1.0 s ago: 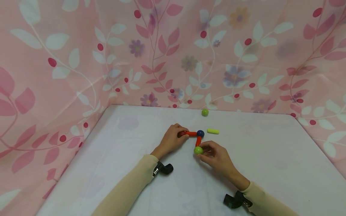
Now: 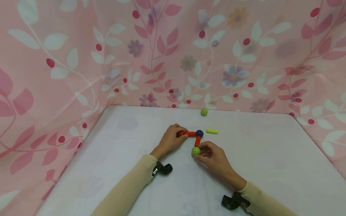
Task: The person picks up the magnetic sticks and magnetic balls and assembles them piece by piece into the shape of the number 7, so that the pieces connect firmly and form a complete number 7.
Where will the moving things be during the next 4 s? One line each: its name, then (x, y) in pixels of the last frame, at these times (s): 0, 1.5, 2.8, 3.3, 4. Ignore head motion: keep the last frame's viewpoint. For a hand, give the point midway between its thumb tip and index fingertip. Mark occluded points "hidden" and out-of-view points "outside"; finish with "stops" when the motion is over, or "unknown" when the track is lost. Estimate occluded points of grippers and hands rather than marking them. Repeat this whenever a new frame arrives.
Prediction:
right hand: (196, 153) (197, 153) (195, 152) (200, 145) (205, 131)

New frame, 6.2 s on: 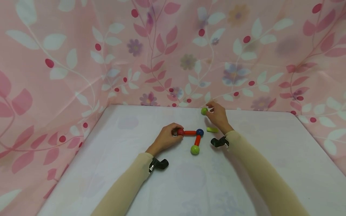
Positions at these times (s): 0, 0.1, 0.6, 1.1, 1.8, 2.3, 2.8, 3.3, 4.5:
right hand: (206, 109) (206, 109) (208, 112) (208, 120) (207, 126) (211, 128) (213, 130) (213, 131) (210, 128)

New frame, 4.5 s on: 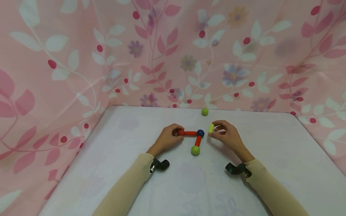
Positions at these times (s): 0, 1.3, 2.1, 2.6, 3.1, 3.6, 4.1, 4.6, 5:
yellow-green magnetic stick: (211, 128) (204, 138) (200, 145) (198, 150) (196, 152) (196, 155) (194, 157) stops
right hand: (210, 129) (203, 139) (200, 146) (197, 151) (195, 155) (194, 157) (193, 159) stops

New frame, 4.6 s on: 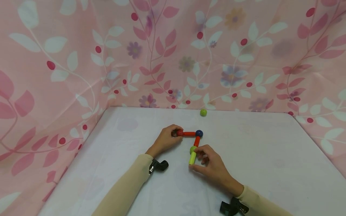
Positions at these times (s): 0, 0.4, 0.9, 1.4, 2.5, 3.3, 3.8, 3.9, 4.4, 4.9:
right hand: (191, 160) (190, 160) (190, 160) (190, 161) (193, 153) (203, 131) (205, 120) (206, 118) (207, 111) (206, 111)

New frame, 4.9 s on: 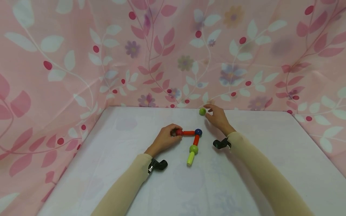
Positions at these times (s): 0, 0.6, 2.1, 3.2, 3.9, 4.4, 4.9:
green magnetic ball: (202, 112) (203, 112) (205, 114) (205, 117) (202, 121) (201, 126) (201, 130)
right hand: (205, 110) (204, 112) (203, 114) (203, 117) (201, 121) (200, 127) (199, 131)

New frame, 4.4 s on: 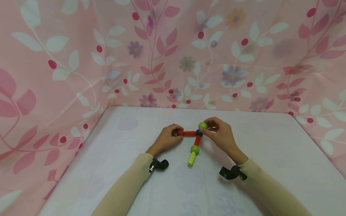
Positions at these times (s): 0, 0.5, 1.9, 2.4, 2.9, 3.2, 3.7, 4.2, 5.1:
green magnetic ball: (203, 126) (202, 130) (198, 144) (194, 150) (191, 156) (190, 159) (189, 163) (189, 166) (189, 168)
right hand: (201, 127) (201, 131) (196, 145) (192, 152) (190, 158) (189, 161) (188, 165) (187, 167) (187, 170)

